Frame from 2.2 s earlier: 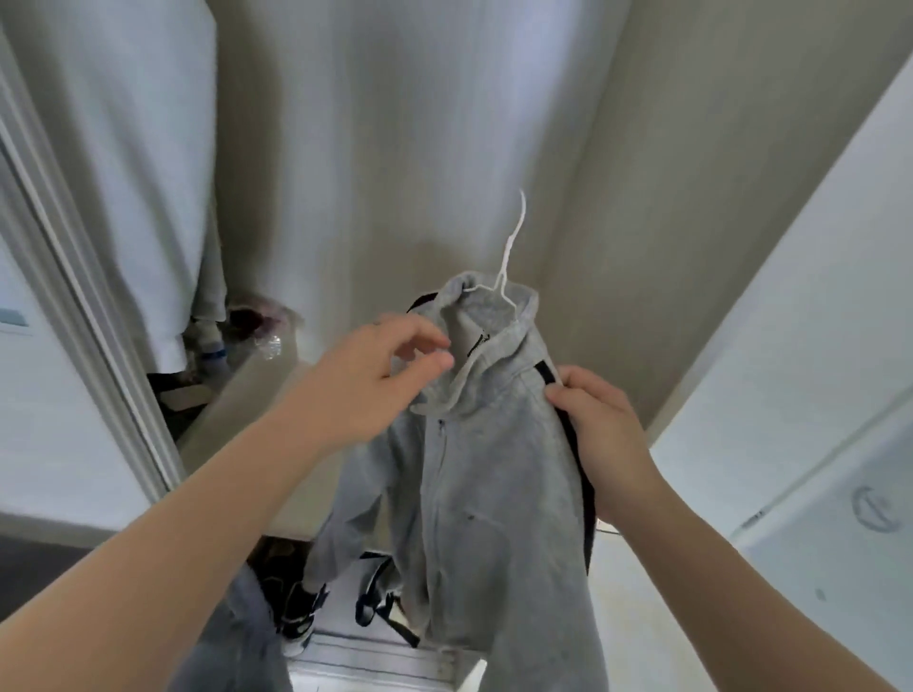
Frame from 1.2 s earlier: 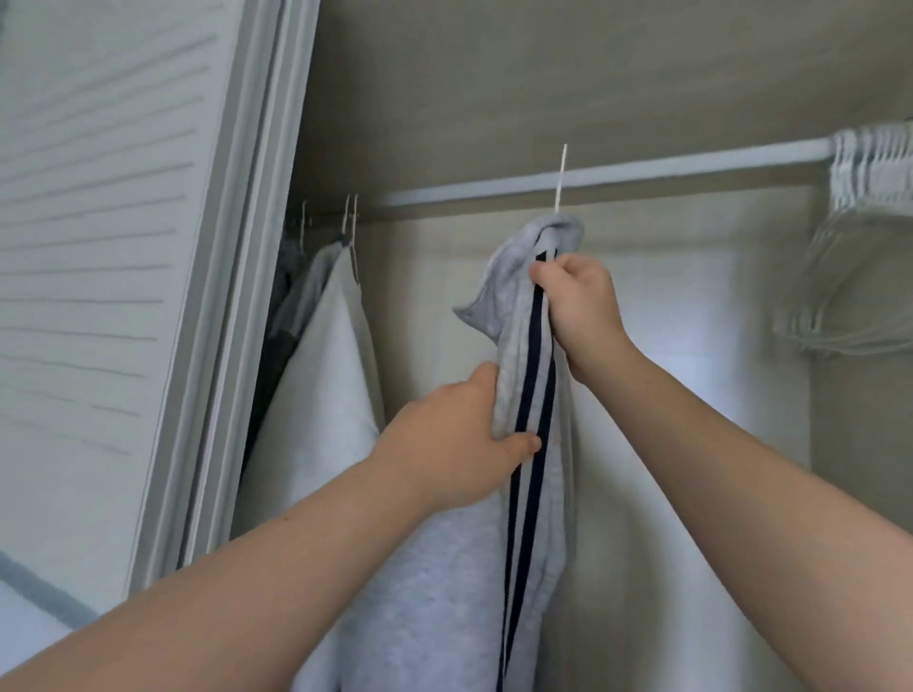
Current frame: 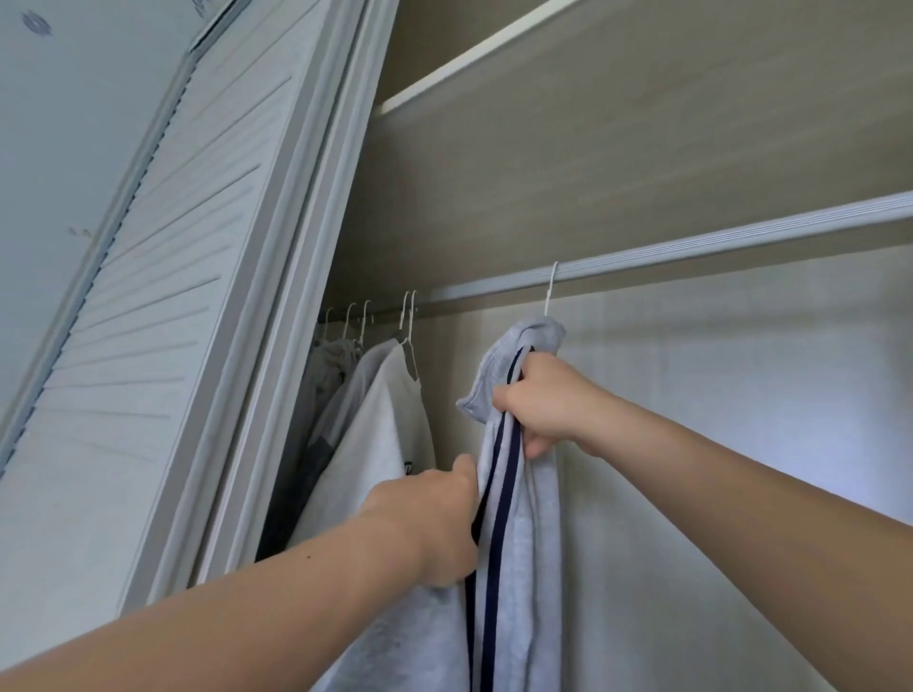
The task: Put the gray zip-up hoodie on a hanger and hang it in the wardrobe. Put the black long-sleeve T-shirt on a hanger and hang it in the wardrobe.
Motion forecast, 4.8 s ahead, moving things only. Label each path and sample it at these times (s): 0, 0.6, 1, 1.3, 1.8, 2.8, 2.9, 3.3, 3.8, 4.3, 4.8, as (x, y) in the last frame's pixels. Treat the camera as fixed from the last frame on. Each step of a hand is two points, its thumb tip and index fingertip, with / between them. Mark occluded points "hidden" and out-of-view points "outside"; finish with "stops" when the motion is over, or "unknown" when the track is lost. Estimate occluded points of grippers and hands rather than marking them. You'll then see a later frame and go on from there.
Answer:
gray zip-up hoodie: (506, 528) (422, 532) (402, 575) (360, 670) hidden hidden hidden hidden hidden hidden hidden
white wire hanger: (548, 305) (434, 324) (434, 320) (434, 320) hidden hidden hidden hidden hidden hidden hidden
left hand: (460, 534)/(460, 492) (360, 545)/(387, 508) (357, 532)/(373, 505) (220, 577)/(237, 515) unknown
right hand: (496, 400)/(503, 412) (469, 409)/(442, 410) (411, 424)/(419, 397) (302, 430)/(335, 345) unknown

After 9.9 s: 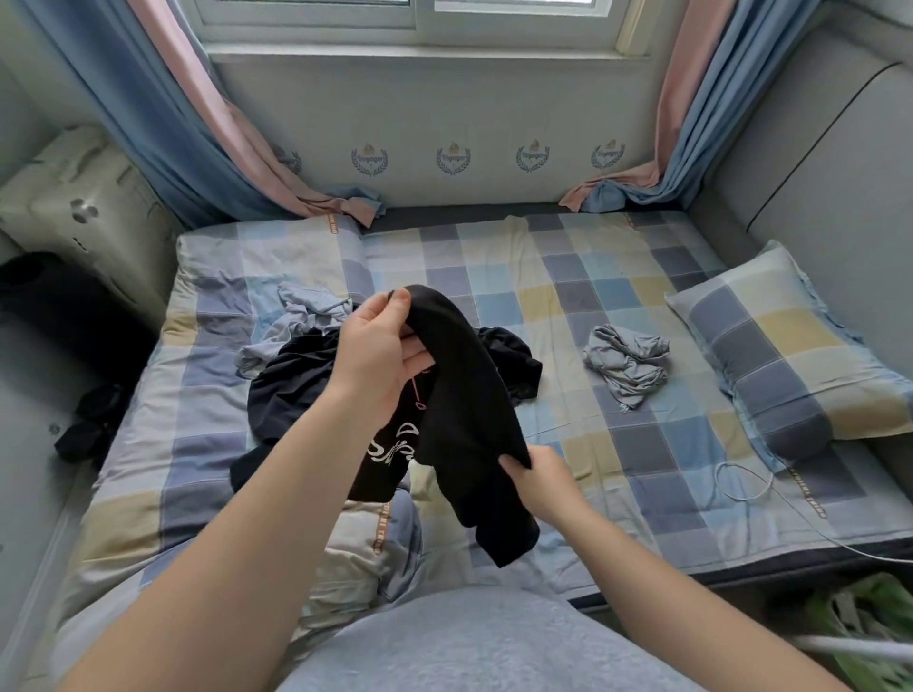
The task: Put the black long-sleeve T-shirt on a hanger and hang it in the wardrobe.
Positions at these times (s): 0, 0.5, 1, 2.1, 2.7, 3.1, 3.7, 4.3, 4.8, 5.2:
black long-sleeve T-shirt: (464, 421) (495, 438) (493, 421) (460, 416) (518, 404) (502, 386) (441, 414) (461, 401) (498, 481) (464, 441)
left hand: (400, 294)/(416, 295) (501, 410)/(496, 379) (480, 399)/(458, 402) (460, 310)/(457, 315) (528, 438)/(503, 418) (512, 420)/(484, 397) (427, 282)/(455, 323) (386, 275)/(412, 279) (539, 454)/(529, 406) (447, 382)/(461, 378)
right hand: (503, 456)/(504, 472) (523, 337)/(518, 358) (568, 288)/(546, 304) (506, 393)/(503, 399) (542, 296)/(545, 333) (539, 301)/(527, 321) (490, 382)/(484, 379) (496, 393)/(484, 415) (530, 307)/(515, 335) (531, 350)/(521, 340)

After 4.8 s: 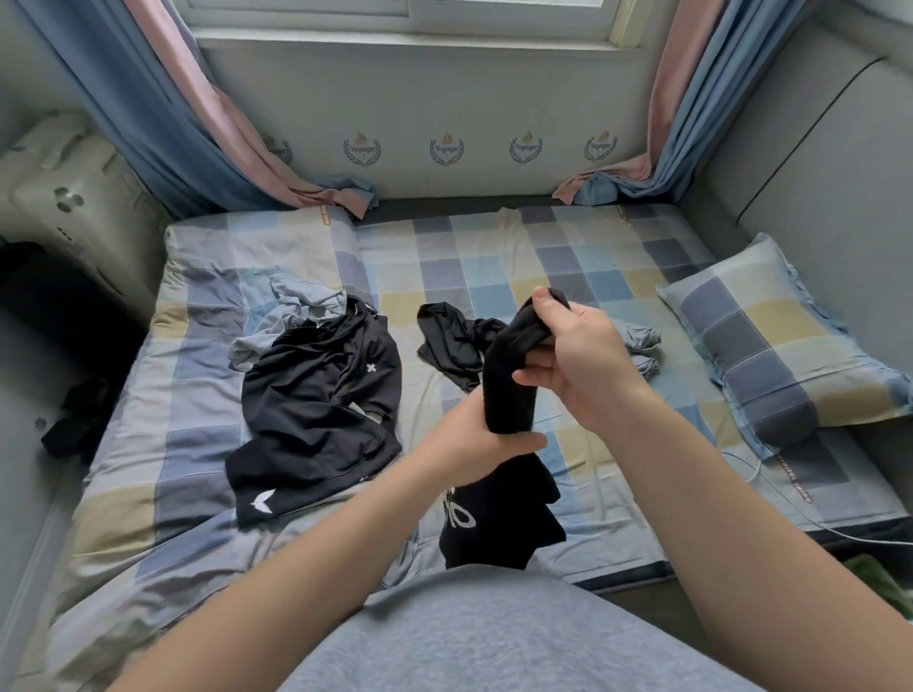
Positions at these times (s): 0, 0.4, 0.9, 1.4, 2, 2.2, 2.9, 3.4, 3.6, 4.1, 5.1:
black long-sleeve T-shirt: (502, 464) (467, 426) (454, 429) (500, 408) (483, 421) (441, 476) (611, 639) outside outside hidden hidden
left hand: (542, 437)/(531, 391) (450, 368)/(463, 364) (402, 325)/(427, 332) (513, 456)/(496, 397) (436, 356)/(438, 386) (475, 356)/(458, 386) (524, 554)/(552, 565) outside outside unknown
right hand: (534, 292)/(519, 320) (534, 335)/(524, 325) (497, 408)/(485, 412) (532, 323)/(513, 326) (602, 358)/(598, 355) (509, 381)/(521, 344) (755, 691)/outside outside unknown

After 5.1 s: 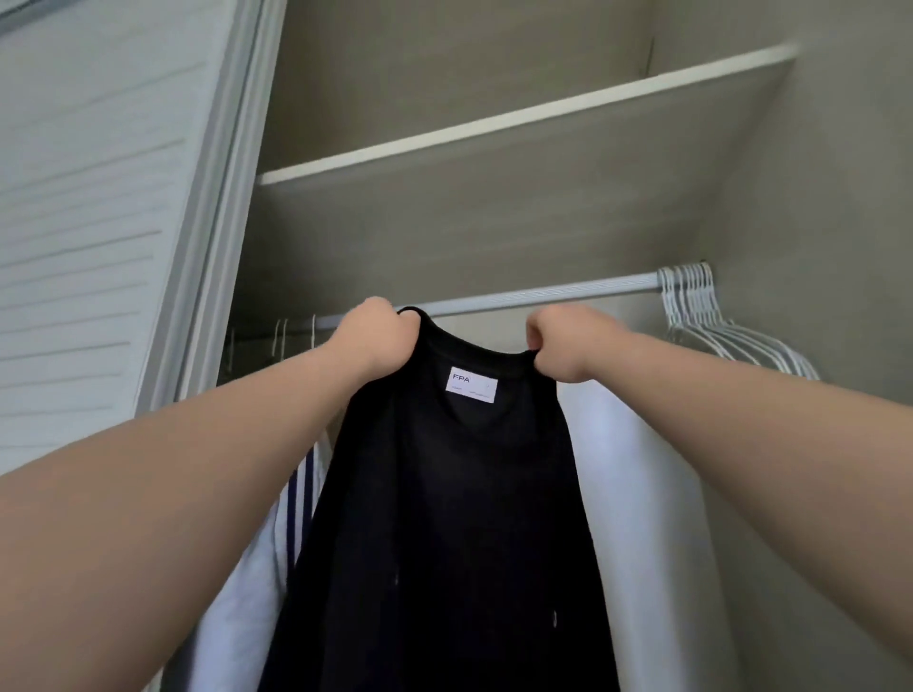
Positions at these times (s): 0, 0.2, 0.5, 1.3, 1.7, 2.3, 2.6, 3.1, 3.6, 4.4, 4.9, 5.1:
black long-sleeve T-shirt: (456, 521) (497, 499) (462, 501) (446, 515) (425, 524) (310, 631) hidden hidden hidden hidden hidden hidden
white wire hanger: hidden hidden hidden (666, 345) (650, 329) (651, 267) (736, 331) hidden hidden hidden hidden hidden
left hand: (402, 312)/(392, 339) (438, 282)/(430, 310) (467, 295)/(458, 314) (447, 301)/(435, 320) (425, 294)/(411, 316) (308, 199)/(310, 237) outside unknown
right hand: (548, 353)/(534, 352) (585, 345)/(567, 335) (648, 325)/(639, 302) (711, 309)/(704, 296) (683, 304)/(686, 291) (691, 255)/(721, 257) (765, 108)/(770, 112) unknown

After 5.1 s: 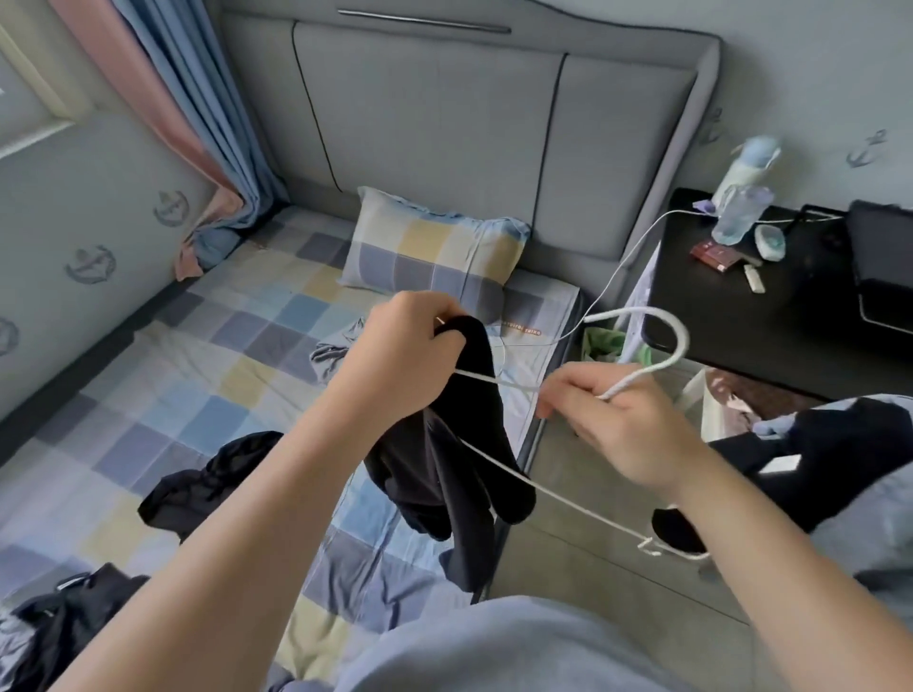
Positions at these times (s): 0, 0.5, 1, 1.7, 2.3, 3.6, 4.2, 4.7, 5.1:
black long-sleeve T-shirt: (449, 457) (437, 493) (412, 463) (437, 500) (442, 493) (476, 497) (498, 514) (471, 503) (461, 506)
white wire hanger: (549, 435) (525, 468) (554, 412) (480, 370) (460, 374) (537, 404) (542, 399) (541, 408) (520, 407)
left hand: (446, 329)/(472, 336) (487, 387)/(511, 383) (409, 364)/(422, 362) (450, 365)/(453, 388) (438, 379)/(413, 421) (393, 409)/(409, 405) (370, 415)/(370, 414) (312, 391)/(337, 380) (358, 393)/(378, 373)
right hand: (545, 383)/(540, 416) (510, 411)/(504, 441) (578, 386)/(565, 406) (501, 442)/(489, 403) (484, 466)/(477, 471) (516, 391)/(515, 402) (538, 371)/(533, 406) (534, 400)/(523, 420) (512, 395)/(500, 410)

